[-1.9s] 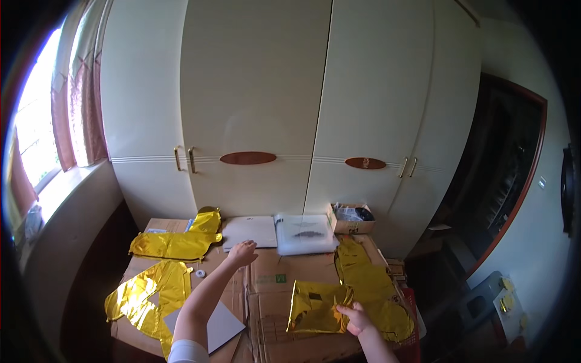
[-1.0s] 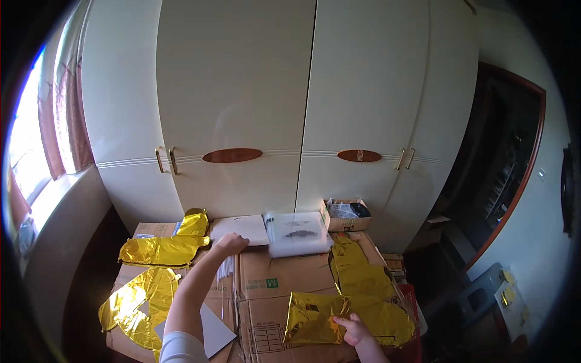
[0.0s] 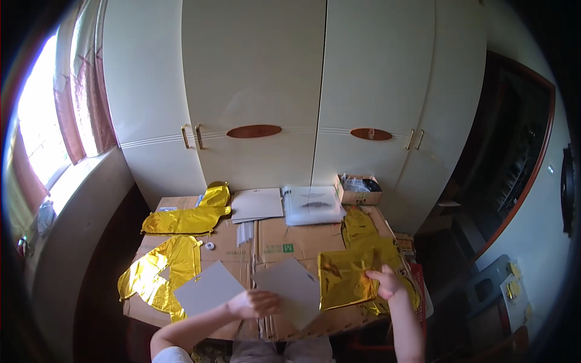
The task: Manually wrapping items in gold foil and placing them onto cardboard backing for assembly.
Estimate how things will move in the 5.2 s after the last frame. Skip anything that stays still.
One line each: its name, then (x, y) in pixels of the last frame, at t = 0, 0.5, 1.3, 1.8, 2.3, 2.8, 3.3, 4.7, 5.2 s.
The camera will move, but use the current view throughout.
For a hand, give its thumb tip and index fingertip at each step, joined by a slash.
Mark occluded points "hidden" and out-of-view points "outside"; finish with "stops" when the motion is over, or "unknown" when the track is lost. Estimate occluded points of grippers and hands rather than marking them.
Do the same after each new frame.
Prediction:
folded gold foil balloon: (349, 277) (309, 312) (297, 311) (293, 308) stops
grey backing card with hang slot: (290, 291) (298, 313) (296, 305) (293, 303) (295, 303) (295, 303) hidden (293, 303) (294, 304)
left hand: (270, 306)/(277, 304) (263, 324)/(270, 316) (293, 336)/(302, 317) stops
right hand: (366, 270)/(363, 264) (306, 302)/(299, 300) (281, 293)/(277, 284) (319, 292)/(315, 282) (307, 282)/(303, 276) (301, 278)/(304, 280) (300, 278)/(303, 280) (297, 304)/(293, 286) (307, 291)/(304, 275)

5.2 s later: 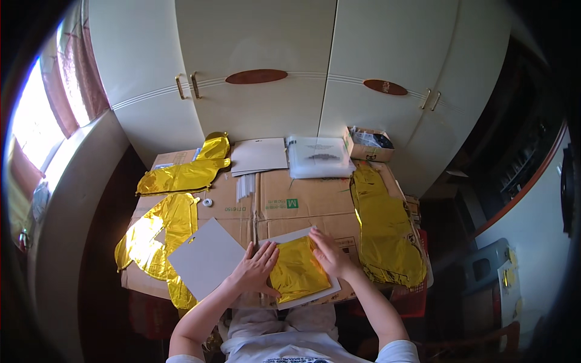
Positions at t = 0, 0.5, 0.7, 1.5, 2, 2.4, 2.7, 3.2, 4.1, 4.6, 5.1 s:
folded gold foil balloon: (298, 270) (298, 268) (294, 268) (298, 269) (299, 271) (302, 273) (300, 271) (299, 272) (294, 288) (283, 284) (248, 288)
grey backing card with hang slot: (298, 268) (298, 267) (295, 266) (299, 267) (297, 268) (299, 268) (297, 267) (296, 269) (294, 282) (285, 278) (246, 281)
clear plastic bag with printed warning: (319, 157) (319, 157) (319, 157) (319, 157) (319, 157) (319, 157) (319, 157) (319, 157) (317, 156) (319, 155) (317, 227)
right hand: (312, 252)/(310, 234) (319, 267)/(321, 248) (306, 270)/(305, 250) (305, 258)/(305, 240) (329, 278)/(327, 264) (327, 252)/(317, 243) (311, 262)/(305, 249) (301, 254)/(293, 244) (322, 172)/(317, 160) (322, 168)/(324, 168) (304, 253)/(308, 245)

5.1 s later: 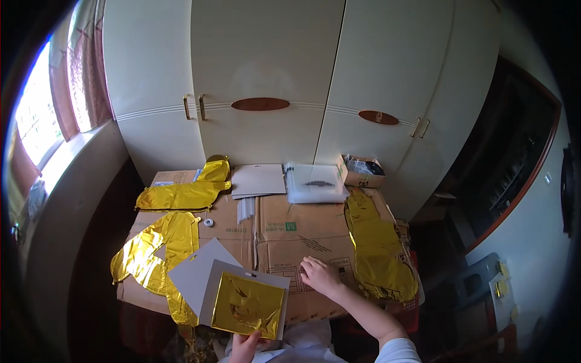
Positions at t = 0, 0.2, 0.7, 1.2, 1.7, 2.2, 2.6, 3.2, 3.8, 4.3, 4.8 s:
folded gold foil balloon: (247, 306) (252, 302) (274, 308) (276, 307) (272, 303) (274, 305) (274, 298) (275, 313) (274, 302) (274, 299) (272, 296)
grey backing card with hang slot: (245, 299) (250, 298) (273, 303) (274, 302) (270, 299) (274, 300) (273, 295) (274, 309) (273, 299) (273, 296) (271, 293)
clear plastic bag with printed warning: (314, 249) (312, 251) (307, 258) (297, 261) (293, 264) (291, 272) (278, 280) (271, 302) (270, 299) (270, 296) (269, 293)
left hand: (256, 331)/(257, 325) (263, 326)/(265, 321) (278, 332)/(283, 331) (282, 332)/(287, 330) (281, 327)/(287, 325) (284, 329)/(289, 328) (282, 324)/(288, 324) (272, 343)/(277, 339) (273, 330)/(275, 333) (269, 329)/(277, 333) (269, 327)/(277, 331)
right hand: (301, 273)/(305, 265) (303, 274)/(304, 269) (296, 273)/(298, 272) (288, 278)/(290, 278) (284, 289)/(286, 289) (281, 291)/(281, 290) (272, 309)/(273, 307) (274, 321)/(274, 321) (273, 323)/(270, 319) (277, 329)/(268, 319) (276, 323)/(270, 313)

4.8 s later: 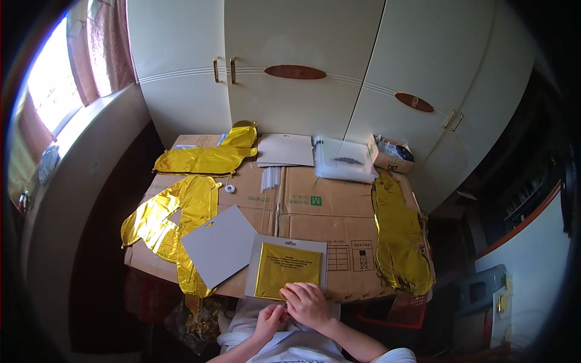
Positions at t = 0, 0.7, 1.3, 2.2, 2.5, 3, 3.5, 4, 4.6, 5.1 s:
folded gold foil balloon: (288, 272) (289, 271) (289, 270) (317, 271) (317, 272) (314, 267) (311, 265) (307, 267) (283, 298) (282, 299)
grey backing card with hang slot: (287, 269) (288, 267) (288, 267) (313, 268) (312, 269) (311, 265) (306, 263) (304, 263) (304, 257) (304, 256)
clear plastic bag with printed warning: (287, 270) (288, 268) (288, 267) (313, 269) (312, 269) (311, 266) (306, 263) (304, 263) (304, 257) (304, 257)
left hand: (280, 305)/(287, 310) (287, 322)/(290, 309) (274, 318)/(274, 301) (293, 316)/(300, 300) (293, 317)/(299, 300) (300, 313)/(303, 297) (296, 295)/(299, 291) (298, 290)/(298, 291) (274, 320)/(276, 317) (291, 322)/(295, 316)
right hand: (288, 301)/(284, 290) (292, 301)/(292, 291) (295, 301)/(291, 293) (324, 301)/(318, 294) (331, 300)/(331, 291) (328, 293)/(329, 289) (318, 296)/(320, 291) (319, 291)/(321, 288) (320, 282)/(323, 280) (316, 296)/(316, 291)

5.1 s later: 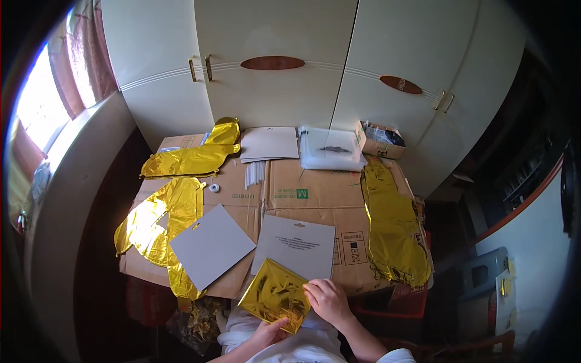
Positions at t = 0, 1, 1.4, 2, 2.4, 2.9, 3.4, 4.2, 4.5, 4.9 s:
folded gold foil balloon: (275, 296) (281, 277) (298, 261) (299, 264) (300, 263) (300, 266) (299, 263) (296, 233) (295, 223) (296, 221)
grey backing card with hang slot: (212, 247) (212, 247) (212, 247) (216, 242) (218, 247) (219, 276) (256, 310) (303, 275) (302, 269) (302, 268)
left hand: (286, 319)/(290, 313) (259, 293)/(264, 270) (289, 286)/(287, 259) (226, 275)/(219, 253) (233, 296)/(222, 263) (209, 308)/(212, 292) (233, 329)/(244, 319) (289, 309)/(299, 293) (294, 300)/(299, 283) (320, 294)/(319, 264)
right hand: (307, 293)/(307, 287) (298, 311)/(296, 304) (322, 296)/(321, 290) (308, 271)/(300, 233) (328, 257)/(307, 235) (326, 249)/(306, 246) (319, 256)/(307, 255) (312, 230)/(309, 229) (310, 220)/(306, 221) (311, 219)/(306, 218)

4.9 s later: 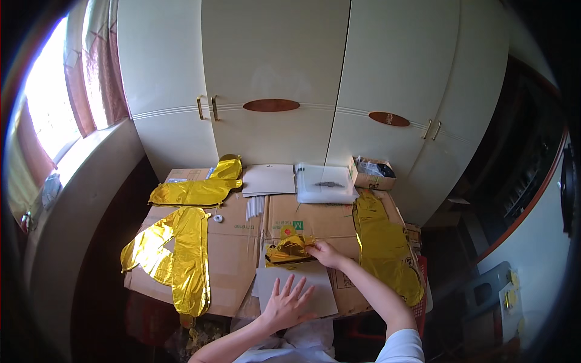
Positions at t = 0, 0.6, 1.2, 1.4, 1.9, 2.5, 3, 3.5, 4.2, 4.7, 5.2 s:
folded gold foil balloon: (290, 250) (290, 248) (291, 247) (291, 248) (290, 248) (292, 280) (292, 280) (291, 284) stops
right hand: (304, 248)/(300, 248) (302, 244)/(298, 246) (302, 252)/(299, 250) (301, 251)/(301, 252) (300, 250)/(300, 252) (314, 283)/(305, 278) (313, 285)/(306, 279) (312, 287)/(306, 281) (311, 288)/(307, 281) (289, 286)/(293, 267) (301, 278)/(311, 263)

